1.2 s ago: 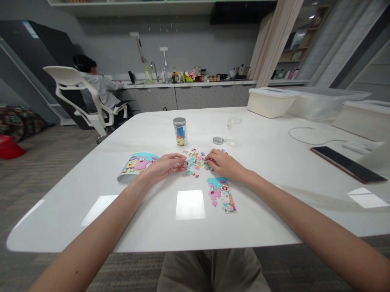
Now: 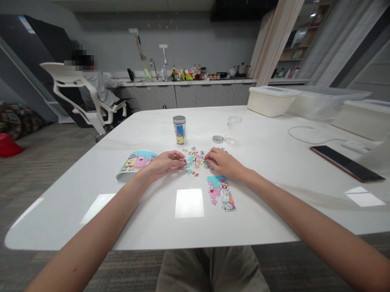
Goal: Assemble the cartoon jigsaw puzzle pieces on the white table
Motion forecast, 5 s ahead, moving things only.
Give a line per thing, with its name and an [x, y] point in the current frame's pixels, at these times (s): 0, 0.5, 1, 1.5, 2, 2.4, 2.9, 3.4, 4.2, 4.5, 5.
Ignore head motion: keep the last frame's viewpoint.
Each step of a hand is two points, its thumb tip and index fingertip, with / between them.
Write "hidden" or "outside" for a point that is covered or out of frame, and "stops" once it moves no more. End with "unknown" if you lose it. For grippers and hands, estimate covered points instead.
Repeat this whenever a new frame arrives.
blue puzzle piece: hidden hidden hidden [212, 160] [213, 167] stops
right hand: [208, 160]/[205, 162] [209, 162]/[205, 163] [213, 163]/[208, 164] [217, 163]/[209, 163] [214, 163]/[212, 162] [208, 157]/[207, 157] [209, 160]/[208, 157] [211, 158]/[212, 154] [208, 156]/[209, 153] [209, 157]/[210, 152] [212, 160]/[211, 153]

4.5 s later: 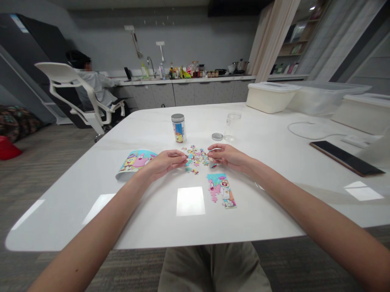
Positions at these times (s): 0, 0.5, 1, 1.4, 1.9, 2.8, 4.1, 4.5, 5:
left hand: [187, 159]/[185, 157] [188, 160]/[184, 156] [188, 163]/[185, 156] [186, 159]/[184, 156] [186, 156]/[184, 155] [186, 164]/[183, 165] [183, 169]/[178, 173] stops
right hand: [208, 155]/[210, 150] [211, 158]/[211, 151] [210, 158]/[210, 152] [209, 160]/[211, 152] [211, 160]/[210, 152] [213, 159]/[210, 152] [216, 160]/[213, 154] [211, 158]/[213, 152] [209, 157]/[213, 152]

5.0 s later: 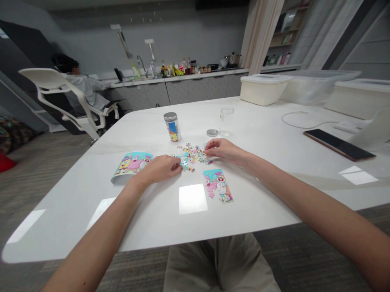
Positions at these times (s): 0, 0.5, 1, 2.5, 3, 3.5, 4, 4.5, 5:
left hand: [179, 167]/[175, 173] [178, 168]/[175, 172] [178, 168]/[175, 172] [179, 175]/[180, 170] [176, 176]/[178, 172] [176, 174]/[176, 174] [181, 168]/[181, 165] stops

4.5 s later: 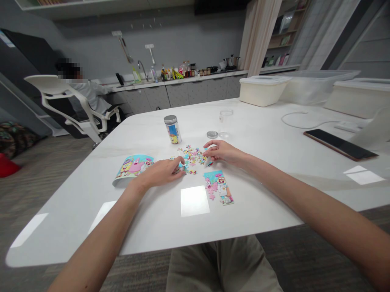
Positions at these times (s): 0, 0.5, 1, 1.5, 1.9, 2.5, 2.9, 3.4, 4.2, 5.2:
right hand: [203, 155]/[205, 149] [205, 158]/[206, 149] [204, 154]/[203, 153] [203, 153]/[206, 151] [204, 155]/[206, 150] [208, 158]/[207, 151] [207, 159]/[206, 152] [210, 159]/[205, 159] [204, 155]/[203, 153] [205, 154]/[206, 150]

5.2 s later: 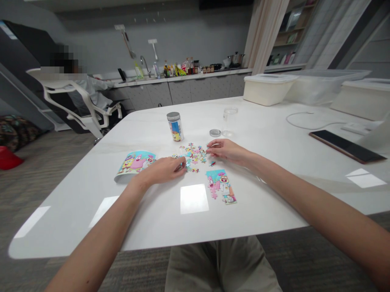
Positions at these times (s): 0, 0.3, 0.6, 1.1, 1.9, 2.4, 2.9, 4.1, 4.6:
left hand: [185, 169]/[183, 170] [184, 169]/[183, 170] [184, 169]/[183, 170] [184, 169]/[183, 170] [182, 168]/[182, 169] [177, 167]/[179, 167] [181, 166]/[180, 168] [199, 169]/[201, 167] [200, 173]/[198, 172]
right hand: [208, 152]/[209, 148] [212, 149]/[210, 147] [218, 151]/[211, 147] [214, 159]/[210, 149] [209, 155]/[209, 148] [210, 154]/[210, 146] [213, 155]/[210, 145] [214, 159]/[205, 157] [212, 154]/[206, 156]

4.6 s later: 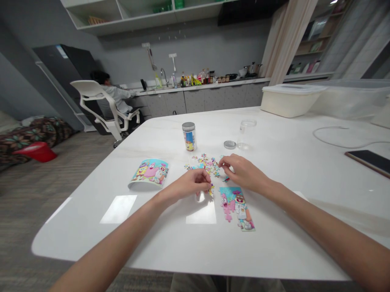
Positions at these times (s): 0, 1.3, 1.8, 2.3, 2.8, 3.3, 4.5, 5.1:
yellow patterned puzzle piece: [211, 191] [210, 179] [210, 179] [216, 201] [218, 204] [220, 202] [220, 204] [208, 203]
left hand: [213, 188]/[210, 186] [210, 182]/[207, 181] [214, 185]/[207, 180] [206, 197]/[198, 198] [214, 210]/[213, 206] [214, 209]/[217, 209] [215, 208]/[218, 203] [203, 202]/[207, 197]
right hand: [226, 167]/[219, 170] [216, 177]/[213, 182] [214, 182]/[210, 180] [221, 198]/[217, 200] [224, 200]/[219, 203] [223, 194]/[219, 197] [232, 208]/[229, 206] [232, 175]/[233, 177]

